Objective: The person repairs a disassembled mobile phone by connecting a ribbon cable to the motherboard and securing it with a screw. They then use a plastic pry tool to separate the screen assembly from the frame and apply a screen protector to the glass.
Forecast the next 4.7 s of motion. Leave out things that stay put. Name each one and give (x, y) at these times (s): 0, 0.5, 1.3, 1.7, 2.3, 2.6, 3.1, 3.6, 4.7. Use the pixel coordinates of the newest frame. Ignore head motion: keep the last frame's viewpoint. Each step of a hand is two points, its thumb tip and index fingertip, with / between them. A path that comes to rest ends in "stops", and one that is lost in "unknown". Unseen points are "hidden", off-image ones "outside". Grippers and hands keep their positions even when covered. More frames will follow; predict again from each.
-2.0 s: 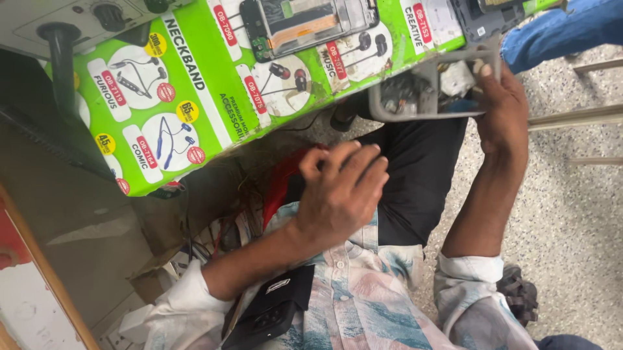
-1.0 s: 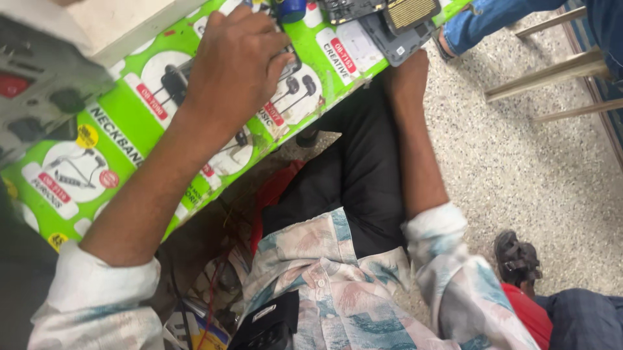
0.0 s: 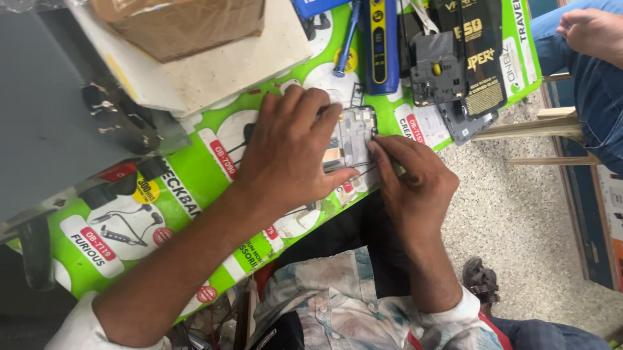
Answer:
disassembled phone frame: (319, 139) (318, 138) (325, 138) (320, 138) (323, 143) (323, 146) (318, 154) (318, 159) (321, 162)
left hand: (353, 178)/(337, 111) (354, 176)/(335, 111) (357, 176)/(340, 111) (356, 173)/(340, 109) (358, 176)/(338, 114) (363, 177)/(330, 124) (364, 170)/(330, 111) (358, 157)/(355, 117) (344, 139)/(343, 129)
right hand: (373, 147)/(379, 136) (380, 151)/(381, 135) (392, 149)/(381, 138) (408, 146)/(374, 132) (413, 138)/(406, 119) (463, 115)/(471, 114) (400, 137)/(395, 125) (381, 139)/(386, 124) (370, 149)/(378, 127)

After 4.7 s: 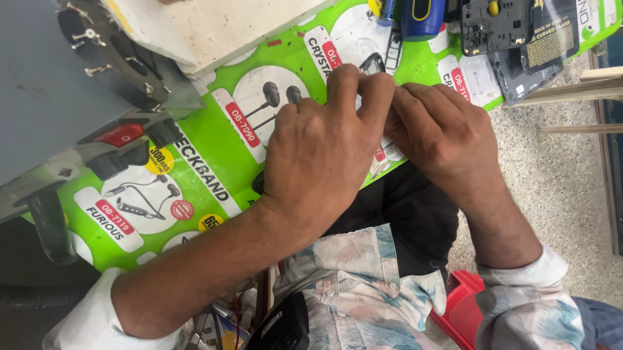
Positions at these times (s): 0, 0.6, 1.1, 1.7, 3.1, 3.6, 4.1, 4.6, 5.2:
disassembled phone frame: (329, 131) (327, 128) (325, 126) (320, 144) (369, 93) (385, 143) (385, 145) (328, 93) (353, 119)
left hand: (354, 104)/(353, 92) (358, 104)/(354, 91) (375, 133)/(349, 81) (370, 158)/(330, 79) (411, 134)/(406, 38) (368, 74)/(447, 128) (415, 130)/(448, 92) (374, 108)/(403, 6) (348, 121)/(374, 52)
right hand: (386, 116)/(396, 89) (385, 114)/(398, 82) (412, 92)/(410, 82) (403, 116)/(400, 104) (443, 124)/(449, 86) (458, 124)/(482, 102) (475, 134)/(481, 103) (408, 96)/(421, 64) (390, 87)/(403, 66)

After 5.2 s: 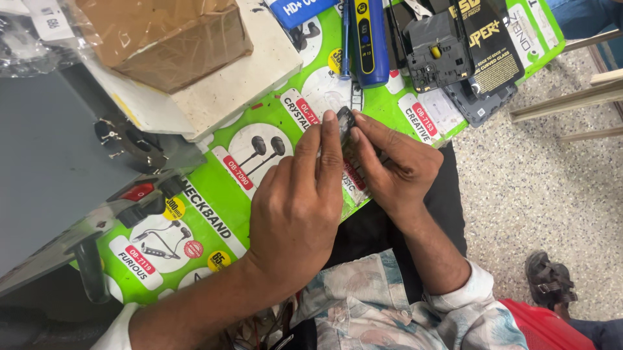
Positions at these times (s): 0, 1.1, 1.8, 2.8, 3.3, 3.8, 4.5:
disassembled phone frame: (326, 160) (331, 172) (331, 169) (327, 166) (342, 158) (332, 171) (340, 161)
left hand: (319, 163)/(324, 113) (332, 200)/(334, 141) (336, 190)/(331, 138) (326, 189)/(324, 134) (327, 181)/(325, 124) (314, 173)/(317, 118) (316, 167)/(335, 115)
right hand: (357, 131)/(362, 114) (345, 135)/(345, 117) (340, 134)/(345, 117) (344, 133)/(343, 118) (374, 127)/(368, 116) (457, 112)/(455, 108) (419, 92)/(423, 85)

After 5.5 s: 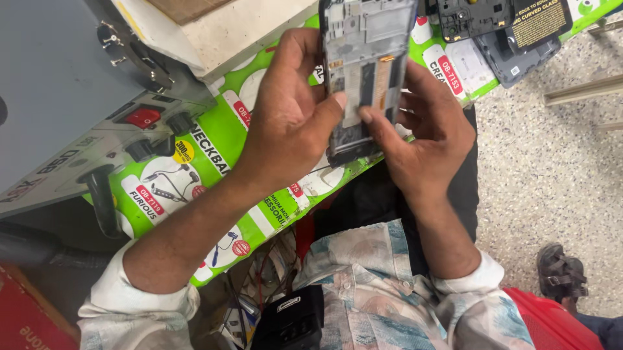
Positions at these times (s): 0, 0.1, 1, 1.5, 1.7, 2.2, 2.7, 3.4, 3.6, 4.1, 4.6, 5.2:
disassembled phone frame: (365, 73) (360, 74) (317, 130) (332, 132) (330, 127) (332, 128) (333, 119) (322, 129) (323, 131) (306, 107) (321, 129) (338, 143)
translucent plastic film: (362, 99) (356, 99) (336, 150) (352, 162) (360, 146) (412, 221) (514, 134) hidden hidden hidden hidden hidden
orange ribbon cable: (383, 87) (380, 90) (335, 131) (351, 131) (348, 128) (356, 143) (350, 132) (342, 151) (342, 154) (380, 187) (393, 181) (391, 205)
black speaker module: (349, 156) (347, 145) (330, 203) (340, 208) (338, 201) (344, 204) (337, 188) (315, 204) (314, 202) (319, 185) (320, 203) (347, 213)
small green circuit board: hidden hidden hidden hidden hidden (371, 193) (359, 174) (339, 195) (338, 193) (346, 174) (347, 193) (372, 204)
left hand: (343, 96)/(337, 51) (340, 101)/(336, 49) (252, 78)/(337, 80) (253, 50)/(351, 69) (253, 51)/(349, 68) (264, 41)/(337, 64) (276, 32)/(345, 58) (270, 46)/(347, 65) (267, 50)/(345, 69) (236, 29)/(320, 47) (258, 48)/(345, 61) (259, 69)/(341, 88)
right hand: (369, 113)/(409, 66) (370, 108)/(405, 70) (361, 148)/(373, 158) (374, 161)/(388, 165) (384, 144)/(390, 138) (485, 213)/(469, 207) (597, 97)/(555, 95) (341, 129)/(357, 109) (347, 125)/(360, 118) (425, 205)/(427, 199) (432, 159)/(424, 125) (443, 139)/(432, 139)

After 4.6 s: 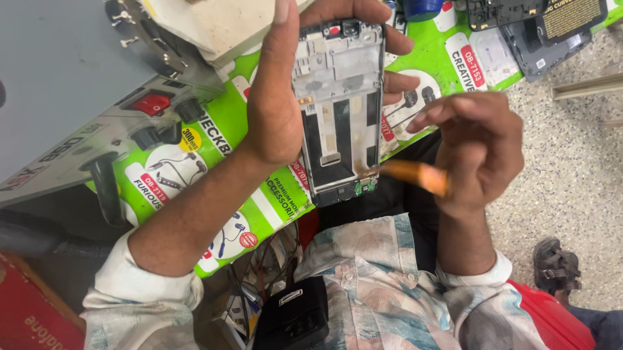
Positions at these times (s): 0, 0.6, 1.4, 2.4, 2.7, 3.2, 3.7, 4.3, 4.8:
disassembled phone frame: (340, 112) (360, 130) (359, 130) (303, 59) (307, 53) (297, 66) (318, 87) (327, 71) (226, 60)
orange ribbon cable: (414, 173) (417, 203) (417, 206) (413, 97) (410, 111) (411, 104) (417, 139) outside (465, 74)
black speaker module: (335, 195) (366, 209) (362, 206) (353, 140) (347, 128) (350, 143) (349, 157) (347, 148) (280, 136)
small green circuit board: (365, 186) (395, 200) (391, 197) (380, 117) (378, 118) (376, 120) (371, 139) (372, 132) (304, 119)
left hand: (273, 7)/(373, 30) (272, 35)/(368, 63) (288, 42)/(367, 72) outside (203, 13)/outside (179, 7)/outside (215, 16)/(317, 28) outside/(315, 5) outside
right hand: (463, 152)/(455, 112) (474, 129)/(460, 127) (391, 112)/(413, 115) (472, 154)/(487, 148) (530, 151)/(530, 139) (538, 81)/(532, 81) (390, 143)/(385, 114) outside/(611, 174) (477, 72)/(471, 69)

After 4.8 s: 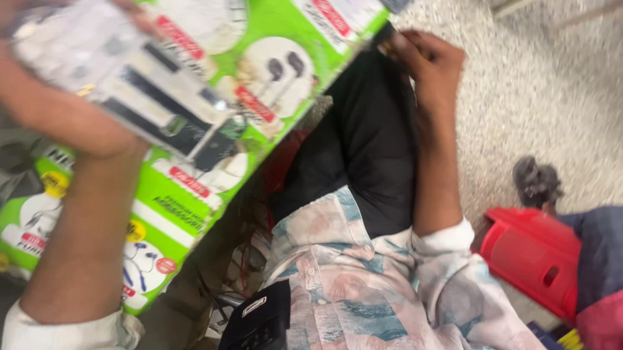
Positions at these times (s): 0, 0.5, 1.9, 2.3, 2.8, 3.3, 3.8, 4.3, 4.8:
disassembled phone frame: (131, 87) (112, 95) (206, 75) (168, 77) (153, 75) (167, 86) (147, 99) (156, 100) (161, 101)
black speaker module: (214, 149) (188, 154) (255, 130) (232, 121) (286, 129) (278, 73) stops
small green circuit board: (234, 127) (206, 126) (268, 108) (239, 92) (222, 100) (244, 119) (267, 139) (275, 149) (295, 157)
left hand: (7, 45)/(40, 9) (14, 31)/(65, 4) (90, 49)/(130, 23) (80, 86)/(113, 47) (53, 79)/(92, 35) (66, 66)/(86, 20) (43, 76)/(107, 34) (44, 63)/(151, 39) (33, 46)/(149, 40)

